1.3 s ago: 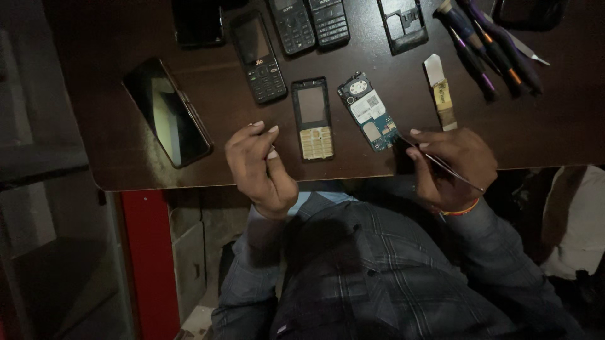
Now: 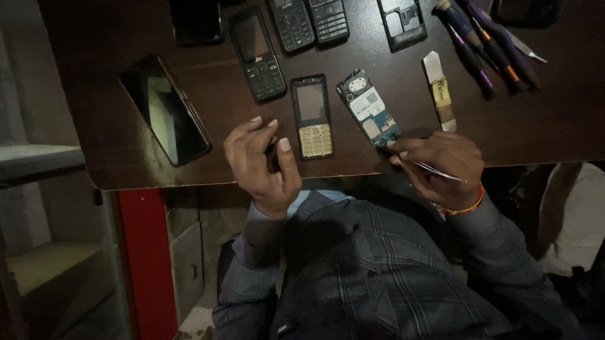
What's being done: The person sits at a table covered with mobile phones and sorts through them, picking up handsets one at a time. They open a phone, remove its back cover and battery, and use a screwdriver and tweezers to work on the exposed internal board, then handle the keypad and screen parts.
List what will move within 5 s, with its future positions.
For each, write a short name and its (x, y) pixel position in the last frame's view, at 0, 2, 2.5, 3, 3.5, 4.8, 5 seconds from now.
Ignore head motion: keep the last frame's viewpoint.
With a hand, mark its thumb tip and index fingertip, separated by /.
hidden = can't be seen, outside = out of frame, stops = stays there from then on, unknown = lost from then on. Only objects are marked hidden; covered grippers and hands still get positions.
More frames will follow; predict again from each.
metal tweezers: (427, 167) (441, 163) (439, 162) (433, 160) (439, 158) (426, 157) (424, 155)
left hand: (283, 140)/(275, 126) (497, 311)/(518, 329) outside outside/(400, 337) (334, 153)/(325, 129) (340, 151)/(331, 121) (341, 151)/(331, 120)
right hand: (394, 157)/(406, 153) (410, 146)/(427, 146) (410, 143)/(420, 144) (410, 146)/(424, 144) (408, 143)/(425, 139) (403, 138)/(416, 134) (405, 138)/(418, 133)

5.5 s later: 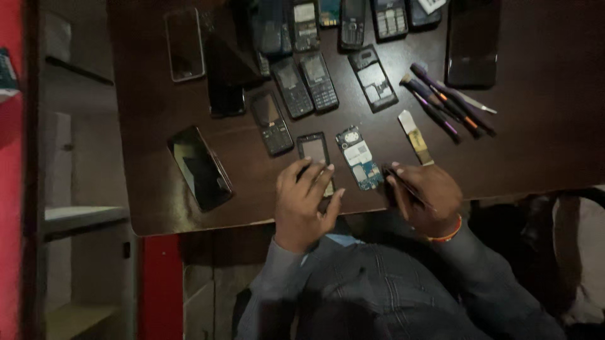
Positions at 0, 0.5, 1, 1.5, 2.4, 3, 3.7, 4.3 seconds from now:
left hand: (339, 191)/(331, 168) (341, 195)/(309, 154) (335, 192)/(318, 168) (337, 180)/(302, 139) (318, 196)/(310, 189) (330, 198)/(319, 182) (329, 198)/(320, 183) (323, 197)/(314, 183)

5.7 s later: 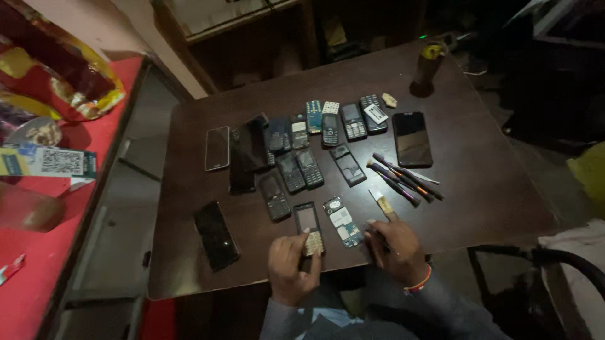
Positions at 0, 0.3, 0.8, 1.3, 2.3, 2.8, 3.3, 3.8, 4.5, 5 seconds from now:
metal tweezers: (382, 241) (384, 244) (381, 243) (383, 244) (472, 88) (386, 232) (383, 239) (384, 238) (383, 243) (382, 245)
left hand: (317, 249)/(308, 231) (316, 251)/(308, 231) (315, 251)/(306, 231) (319, 250)/(309, 227) (317, 251)/(304, 227) (318, 248)/(306, 227) (346, 252)/(341, 240) (353, 250)/(346, 235) (351, 252)/(338, 232) (357, 259)/(343, 234)
right hand: (368, 233)/(372, 223) (368, 233)/(370, 225) (367, 234)/(369, 227) (370, 234)/(372, 227) (443, 77)/(452, 71) (368, 221)/(370, 214) (365, 227)/(367, 220) (364, 227)/(366, 220) (358, 233)/(363, 225) (357, 234)/(360, 224)

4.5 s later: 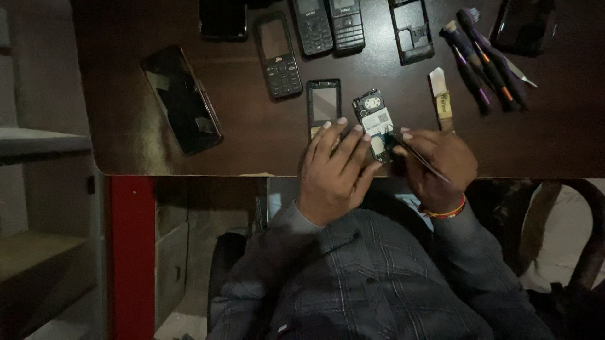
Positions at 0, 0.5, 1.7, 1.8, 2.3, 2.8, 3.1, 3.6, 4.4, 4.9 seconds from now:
metal tweezers: (420, 158) (417, 159) (407, 89) stops
black phone front casing with gold keypad: (325, 117) (325, 117) (325, 117) (325, 117) (325, 117) (325, 117) (318, 123) (321, 121) (359, 172) (355, 171)
left hand: (378, 166)/(369, 137) (381, 172)/(371, 138) (379, 173)/(374, 138) (378, 172)/(372, 139) (338, 154)/(328, 130) (329, 151)/(320, 137) (337, 143)/(302, 131) (335, 139)/(303, 126) (370, 195)/(333, 166) (364, 193)/(327, 170)
right hand: (396, 142)/(409, 135) (393, 143)/(404, 133) (430, 130)/(437, 117) (435, 129)/(442, 119) (432, 130)/(442, 116) (429, 127)/(438, 120) (432, 130)/(438, 122) (434, 129)/(439, 122) (405, 161)/(354, 144) (383, 173)/(364, 157)

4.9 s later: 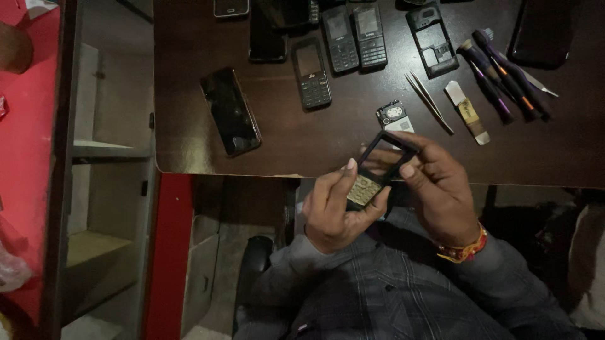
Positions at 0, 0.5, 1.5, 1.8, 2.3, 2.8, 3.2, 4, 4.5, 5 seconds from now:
black phone front casing with gold keypad: (378, 172) (332, 158) (341, 153) (348, 157) (374, 183) (370, 187) (341, 179) (339, 180) (303, 171) (331, 179)
phone circuit board with screen: (398, 128) (398, 128) (405, 129) (403, 142) (419, 176) (413, 192) (396, 200) (387, 216) (386, 225) (384, 212)
left hand: (385, 189)/(351, 164) (349, 174)/(314, 140) (321, 162)/(339, 142) (337, 169)/(349, 138) (379, 210)/(370, 158) (376, 221)/(361, 162) (374, 216)/(354, 153) (388, 230)/(354, 167) (344, 184)/(319, 165) (390, 224)/(331, 156)
right hand: (402, 168)/(385, 156) (406, 141)/(412, 132) (392, 126)/(416, 98) (403, 141)/(415, 108) (443, 156)/(415, 136) (441, 175)/(410, 150) (419, 179)/(391, 158) (404, 198)/(381, 179) (402, 205)/(376, 179) (400, 191)/(377, 170)

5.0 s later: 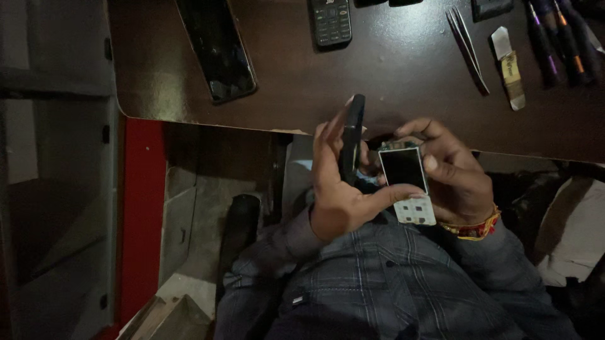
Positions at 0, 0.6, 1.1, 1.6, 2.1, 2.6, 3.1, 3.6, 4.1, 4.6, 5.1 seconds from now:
black phone front casing with gold keypad: (352, 140) (300, 134) (346, 145) (337, 143) (303, 145) (328, 142) (323, 140) (360, 146) (295, 112) (370, 129) (376, 132)
phone circuit board with screen: (406, 182) (402, 189) (416, 174) (396, 184) (410, 176) (399, 185) (410, 174) (395, 182) (403, 179) (399, 147) (394, 137)
left hand: (413, 196)/(351, 112) (364, 152)/(314, 120) (409, 191)/(349, 117) (407, 182)/(328, 108) (358, 152)/(302, 117) (390, 166)/(318, 107) (376, 161)/(327, 114) (417, 193)/(343, 110) (326, 129)/(310, 97) (348, 129)/(377, 99) (374, 143)/(380, 104)
right hand: (430, 159)/(399, 132) (424, 165)/(393, 135) (444, 150)/(410, 127) (420, 164)/(394, 135) (437, 154)/(409, 129) (426, 163)/(399, 136) (435, 153)/(406, 129) (418, 161)/(393, 136) (428, 159)/(403, 133) (410, 141)/(429, 115) (392, 141)/(415, 115)

